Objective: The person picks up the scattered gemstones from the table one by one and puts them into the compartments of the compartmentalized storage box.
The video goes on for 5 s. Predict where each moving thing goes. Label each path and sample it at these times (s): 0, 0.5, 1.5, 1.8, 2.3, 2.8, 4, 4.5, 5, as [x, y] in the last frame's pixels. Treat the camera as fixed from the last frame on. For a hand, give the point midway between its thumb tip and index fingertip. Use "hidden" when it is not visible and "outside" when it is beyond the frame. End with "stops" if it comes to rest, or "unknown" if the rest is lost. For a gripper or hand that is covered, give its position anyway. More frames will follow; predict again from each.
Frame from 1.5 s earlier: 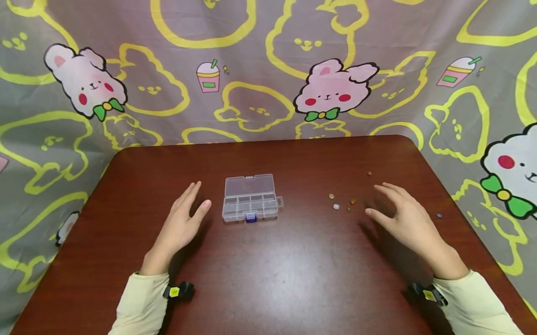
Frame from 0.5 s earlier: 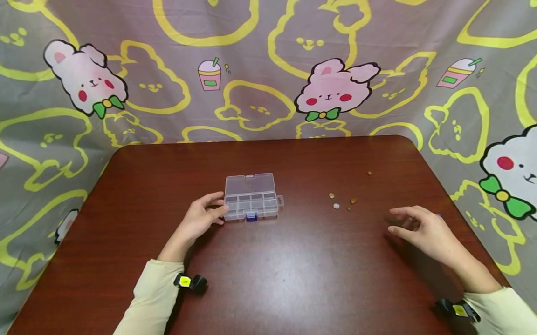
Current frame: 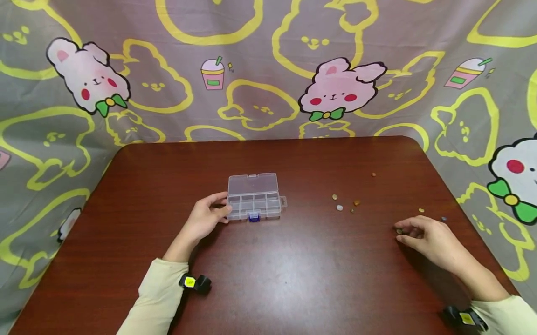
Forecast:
yellow-brown gemstone: [399, 231] [399, 230] [397, 231] [391, 229] [359, 218] hidden hidden hidden hidden
right hand: [397, 233] [398, 233] [397, 234] [391, 231] [359, 219] [327, 209] [267, 202] [245, 201] [233, 201]

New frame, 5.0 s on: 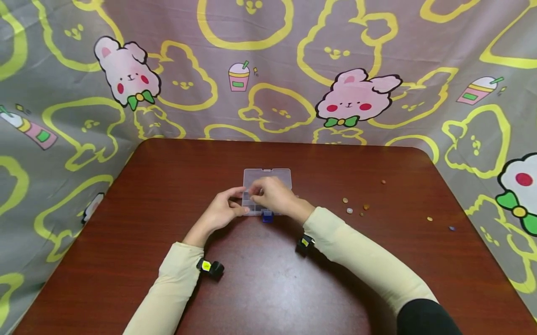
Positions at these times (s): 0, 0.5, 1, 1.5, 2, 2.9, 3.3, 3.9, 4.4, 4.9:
right hand: [249, 197] [247, 197] [247, 196] [247, 196] [261, 195] [315, 208] [341, 215] [363, 217] stops

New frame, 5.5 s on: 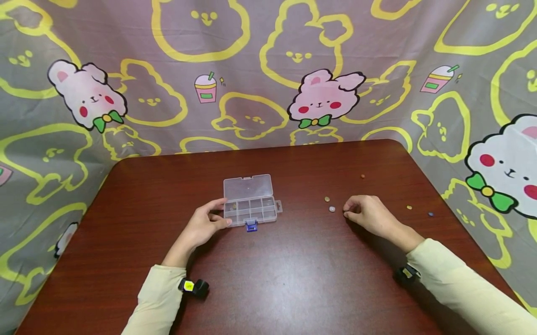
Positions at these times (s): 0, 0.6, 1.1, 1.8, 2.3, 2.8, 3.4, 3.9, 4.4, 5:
tiny dark olive gemstone: [345, 212] [345, 212] [341, 212] [322, 210] [308, 208] [294, 206] [277, 204] [262, 206] [252, 206] [244, 204]
right hand: [346, 214] [347, 213] [342, 214] [323, 212] [308, 210] [295, 208] [277, 207] [263, 208] [251, 208] [244, 207]

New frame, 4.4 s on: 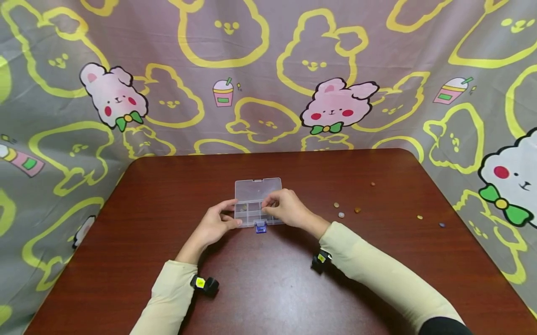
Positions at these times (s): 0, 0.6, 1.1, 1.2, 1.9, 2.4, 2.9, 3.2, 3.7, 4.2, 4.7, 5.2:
right hand: [262, 209] [255, 208] [253, 207] [253, 207] [257, 206] [271, 206] [290, 210] [303, 212] [320, 217] [336, 213] [341, 216] [341, 216]

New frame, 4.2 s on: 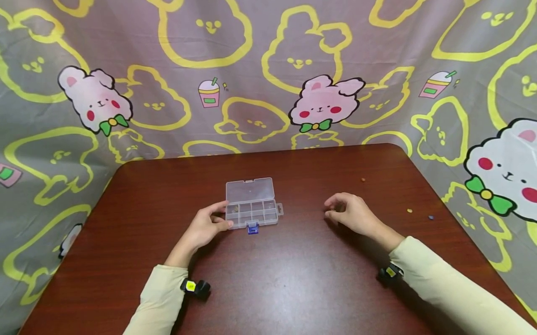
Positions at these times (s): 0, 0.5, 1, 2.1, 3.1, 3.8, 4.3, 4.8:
white gemstone: [332, 212] [332, 212] [333, 212] [333, 212] [317, 210] [301, 208] [291, 207] [285, 207]
right hand: [326, 211] [332, 213] [332, 214] [332, 214] [315, 211] [299, 209] [289, 208] [284, 209]

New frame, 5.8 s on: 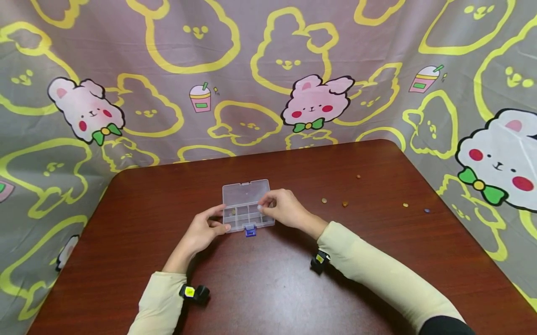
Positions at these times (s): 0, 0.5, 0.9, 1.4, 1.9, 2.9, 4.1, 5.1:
right hand: [259, 209] [254, 209] [253, 209] [257, 209] [274, 209] [314, 208] [347, 207] [345, 206]

